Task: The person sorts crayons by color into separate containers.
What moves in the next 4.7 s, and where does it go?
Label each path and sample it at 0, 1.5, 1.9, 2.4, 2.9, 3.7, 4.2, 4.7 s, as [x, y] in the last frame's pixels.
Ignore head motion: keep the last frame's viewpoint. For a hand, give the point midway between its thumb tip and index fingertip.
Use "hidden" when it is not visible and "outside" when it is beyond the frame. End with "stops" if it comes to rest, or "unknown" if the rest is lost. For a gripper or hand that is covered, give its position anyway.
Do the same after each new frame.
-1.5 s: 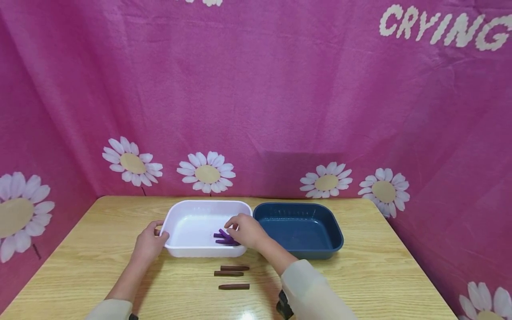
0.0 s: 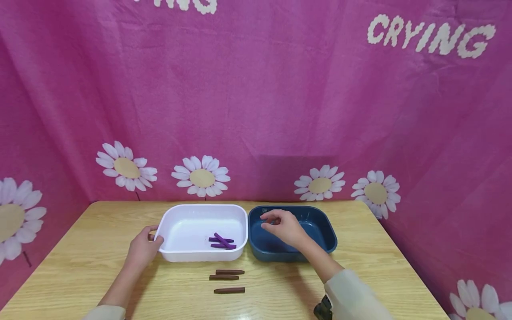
brown crayon: [230, 291] [230, 291] [230, 291] [230, 291] [230, 291] [232, 290] [236, 286] [244, 266]
left hand: [166, 229] [164, 229] [176, 236] [212, 269] [229, 283] [237, 289] [240, 284] [248, 265]
right hand: [264, 219] [333, 218] [332, 223] [329, 225] stops

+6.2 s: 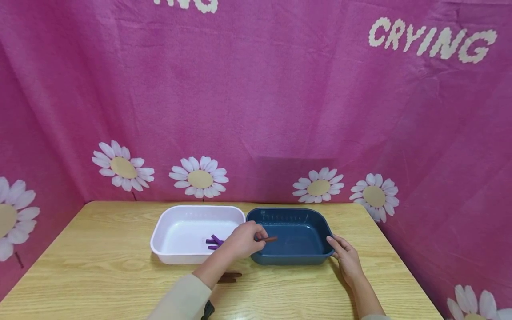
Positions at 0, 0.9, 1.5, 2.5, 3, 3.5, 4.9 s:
brown crayon: [266, 239] [275, 240] [280, 245] [274, 248] stops
left hand: [270, 239] [277, 239] [280, 244] [276, 240] [266, 243] [246, 256] [220, 278]

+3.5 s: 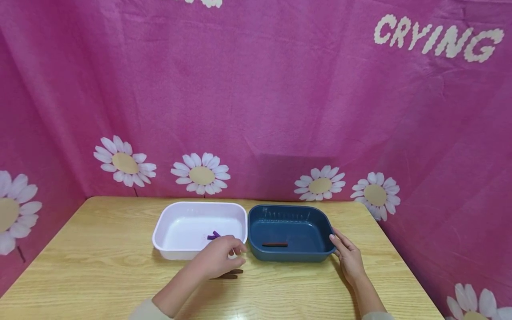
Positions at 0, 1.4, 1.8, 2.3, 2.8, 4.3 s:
brown crayon: [226, 276] [225, 278] [225, 276] [228, 277] [242, 269] [272, 233]
left hand: [248, 253] [222, 274] [221, 273] [224, 274] [238, 266] [268, 231]

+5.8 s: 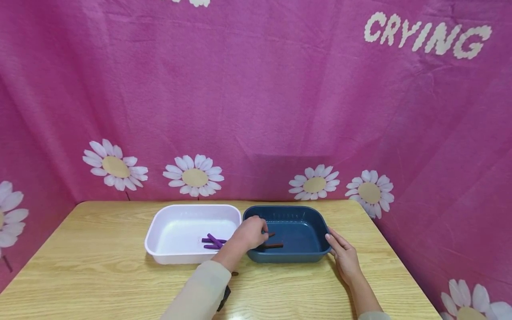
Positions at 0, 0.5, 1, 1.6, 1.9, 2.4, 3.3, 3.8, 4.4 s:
brown crayon: [234, 274] [234, 274] [234, 274] [234, 274] [234, 274] [234, 274] [234, 274] [223, 277] [224, 277]
left hand: [270, 232] [268, 228] [265, 226] [252, 229] [247, 233] [237, 240] [224, 262] [220, 269] [221, 273]

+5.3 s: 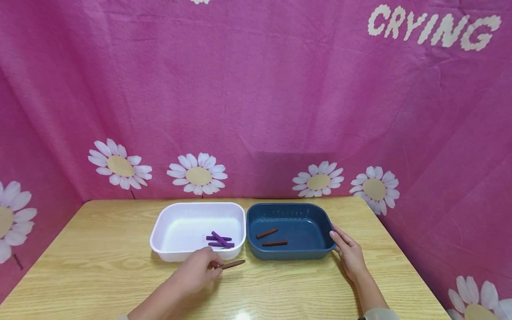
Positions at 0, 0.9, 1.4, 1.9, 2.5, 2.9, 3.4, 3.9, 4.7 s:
brown crayon: [231, 265] [231, 246] [246, 237] [256, 235] [274, 230] [278, 230] [284, 231] [290, 233] [294, 248]
left hand: [227, 264] [228, 247] [243, 240] [256, 235] [270, 231] [275, 232] [281, 233] [287, 233] [290, 237]

